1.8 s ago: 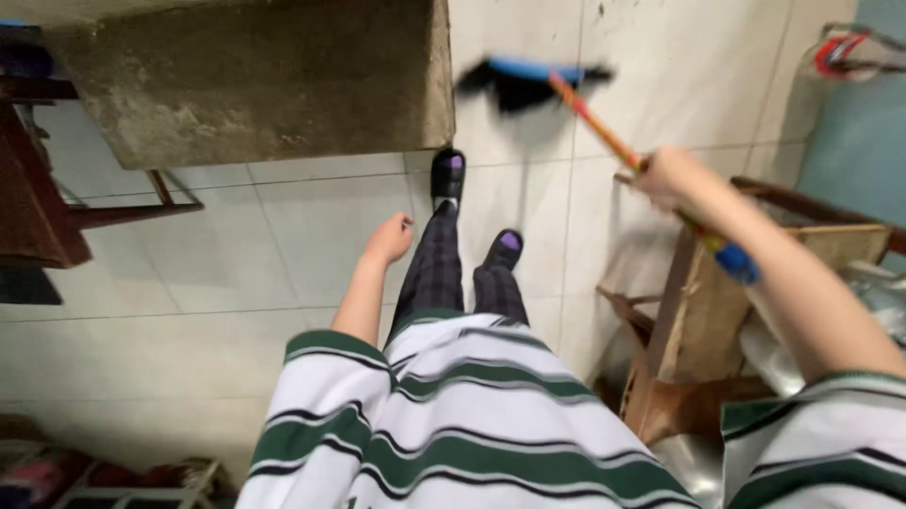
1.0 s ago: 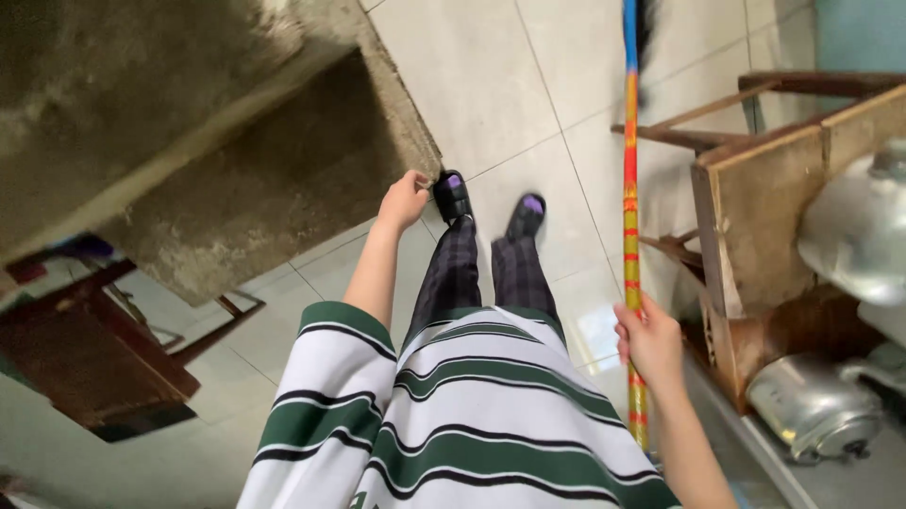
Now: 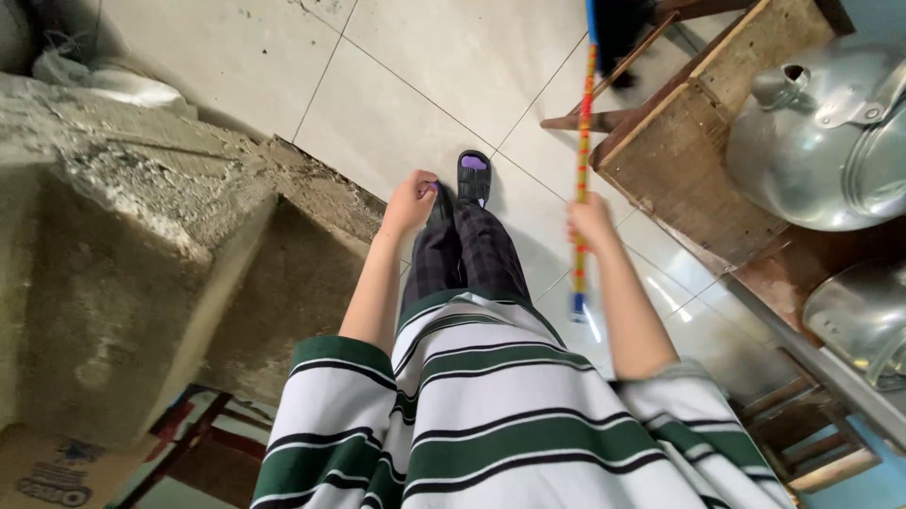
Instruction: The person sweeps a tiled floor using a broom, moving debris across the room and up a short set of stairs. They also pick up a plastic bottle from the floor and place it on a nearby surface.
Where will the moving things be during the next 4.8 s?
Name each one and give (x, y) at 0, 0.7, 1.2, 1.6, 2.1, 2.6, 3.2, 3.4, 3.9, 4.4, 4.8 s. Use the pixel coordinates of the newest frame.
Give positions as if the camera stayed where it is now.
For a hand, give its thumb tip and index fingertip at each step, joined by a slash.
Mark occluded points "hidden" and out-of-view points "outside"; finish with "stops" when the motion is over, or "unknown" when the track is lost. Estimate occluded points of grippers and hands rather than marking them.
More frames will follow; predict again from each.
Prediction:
broom with red and yellow handle and blue head: (585, 127) (520, 171) (467, 67) (640, 13) outside outside outside outside outside outside outside
left hand: (432, 191)/(433, 179) (342, 133)/(346, 122) (273, 107)/(277, 101) (388, 15)/(393, 8) outside outside outside outside outside outside outside
right hand: (565, 210)/(563, 210) (495, 289)/(504, 284) (444, 176)/(455, 181) (577, 98)/(583, 113) outside outside outside outside (539, 129)/(534, 135) outside (493, 48)/(512, 37)

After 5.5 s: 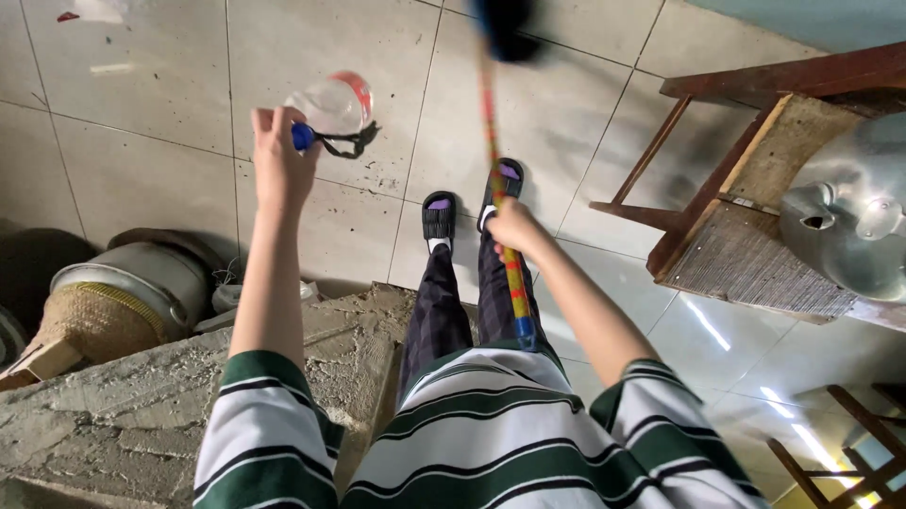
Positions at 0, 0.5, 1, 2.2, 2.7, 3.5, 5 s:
broom with red and yellow handle and blue head: (490, 127) (612, 200) (496, 205) (482, 183) (562, 159) (398, 97) (541, 255)
clear plastic bottle with red label, blue cap and black strap: (328, 109) (361, 27) (505, 23) hidden outside stops
left hand: (315, 143)/(299, 123) (354, 71)/(337, 45) (506, 40)/(510, 10) unknown
right hand: (493, 226)/(498, 220) (627, 338)/(636, 335) (522, 313)/(528, 310) (540, 297)/(544, 296) (564, 260)/(573, 266) (461, 165)/(461, 142) (536, 281)/(539, 279)

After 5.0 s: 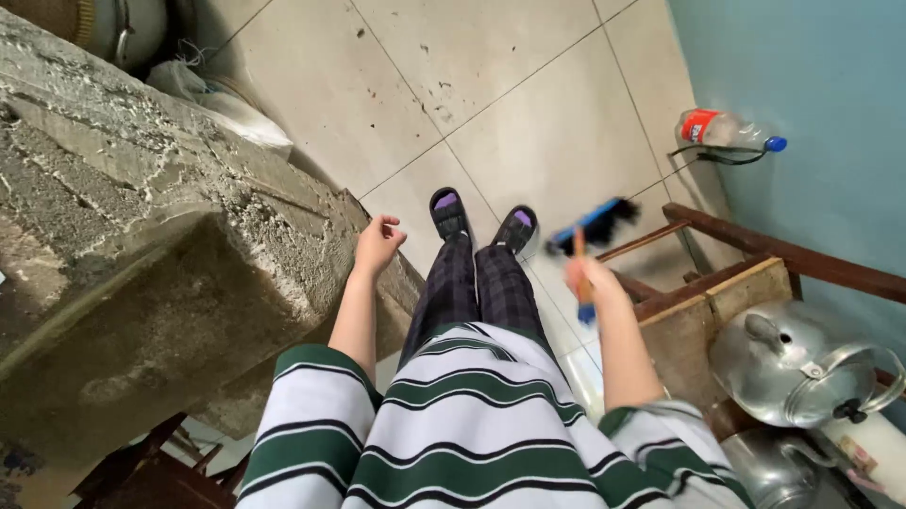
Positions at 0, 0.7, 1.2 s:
broom with red and yellow handle and blue head: (580, 254) (546, 150) (567, 211)
left hand: (405, 238)/(399, 224) (411, 242)/(409, 231) (384, 242)/(386, 234)
right hand: (562, 273)/(562, 273) (556, 252)/(566, 255) (562, 234)/(576, 235)

